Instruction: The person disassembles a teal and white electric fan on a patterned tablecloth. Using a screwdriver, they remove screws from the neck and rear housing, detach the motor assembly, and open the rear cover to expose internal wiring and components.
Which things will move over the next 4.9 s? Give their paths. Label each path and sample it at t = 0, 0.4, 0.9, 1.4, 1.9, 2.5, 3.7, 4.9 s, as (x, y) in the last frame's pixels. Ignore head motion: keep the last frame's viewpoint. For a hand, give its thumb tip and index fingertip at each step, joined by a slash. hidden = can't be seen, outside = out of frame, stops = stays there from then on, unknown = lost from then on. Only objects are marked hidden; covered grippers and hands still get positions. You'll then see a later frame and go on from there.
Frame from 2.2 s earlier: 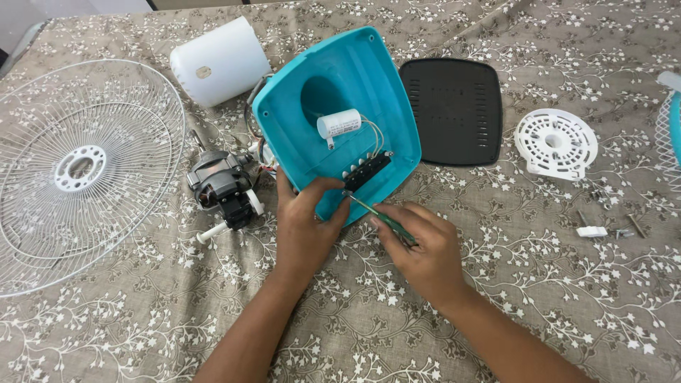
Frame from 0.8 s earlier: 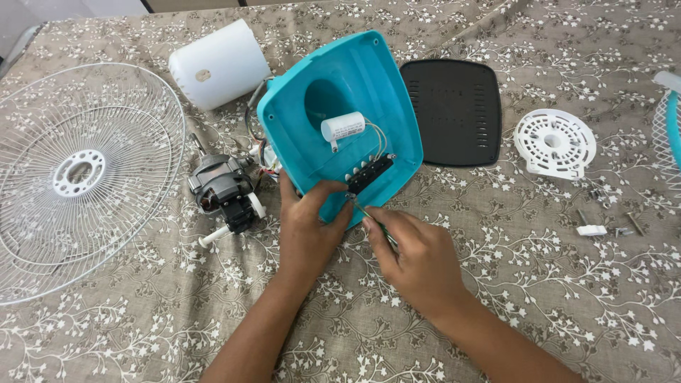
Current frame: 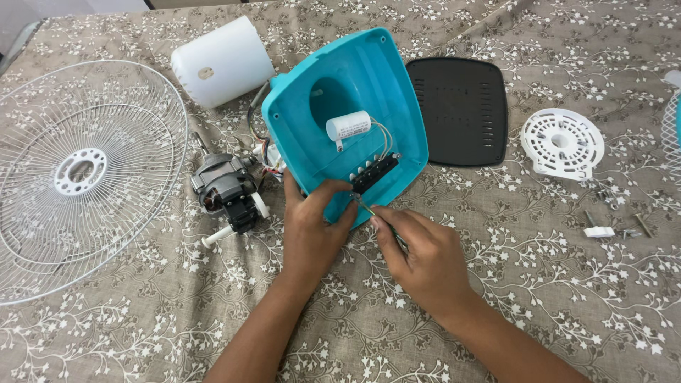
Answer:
green-handled screwdriver: (383, 222) (370, 213) (384, 213) (367, 205) (364, 204) (363, 202) hidden hidden
right hand: (375, 225)/(375, 211) (372, 229)/(373, 211) (381, 230)/(373, 205) (385, 235)/(373, 206) (387, 233)/(375, 202) (385, 233)/(375, 207) (383, 229)/(376, 215) (383, 226)/(380, 219)

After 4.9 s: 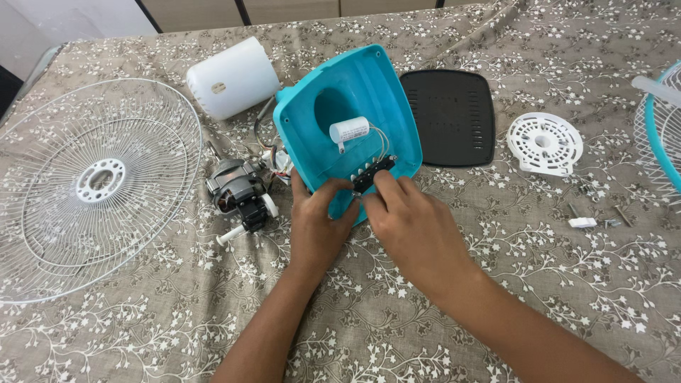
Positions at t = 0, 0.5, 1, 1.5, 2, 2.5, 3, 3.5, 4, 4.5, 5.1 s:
teal fan base: (349, 132) (349, 132) (351, 132) (352, 131) (353, 128) (357, 130) (364, 135) (364, 134) (363, 135) (346, 134) (335, 150)
green-handled screwdriver: hidden hidden (371, 215) (368, 211) (361, 222) (368, 232) (367, 240) (386, 216) (411, 225) (645, 240) (655, 237)
left hand: (357, 204)/(350, 185) (356, 204)/(350, 184) (356, 211)/(351, 183) (357, 208)/(351, 182) (355, 210)/(351, 181) (356, 214)/(354, 184) (357, 216)/(357, 186) (359, 213)/(357, 185) (364, 206)/(357, 186) (355, 202)/(348, 177) (343, 228)/(326, 176)
right hand: (385, 217)/(382, 210) (391, 214)/(386, 205) (353, 205)/(364, 194) (353, 203)/(362, 193) (367, 212)/(362, 200) (365, 214)/(361, 201) (372, 219)/(363, 210) (360, 207)/(369, 197) (397, 213)/(395, 203) (624, 229)/(631, 218) (627, 244)/(637, 230)

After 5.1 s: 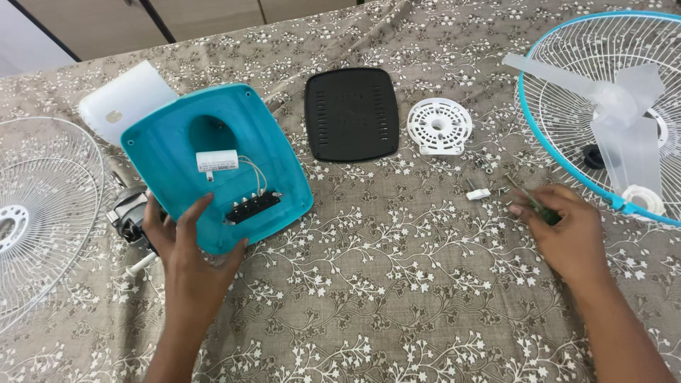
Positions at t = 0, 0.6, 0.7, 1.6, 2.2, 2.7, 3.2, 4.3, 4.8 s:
teal fan base: (218, 166) (226, 161) (224, 157) (224, 150) (223, 144) (216, 147) stops
green-handled screwdriver: (533, 200) (343, 207) (314, 200) (315, 199) (297, 189) (304, 198) (304, 199) (288, 185) (298, 190)
left hand: (245, 241)/(209, 194) (284, 202)/(274, 186) (283, 199)/(272, 185) (280, 191)/(271, 182) (278, 192)/(269, 177) stops
right hand: (513, 210)/(519, 196) (339, 216)/(335, 206) (308, 203)/(305, 191) (309, 202)/(308, 189) (314, 205)/(298, 187) (299, 202)/(298, 189) (298, 202)/(297, 188) (293, 201)/(293, 185) (315, 207)/(297, 194)

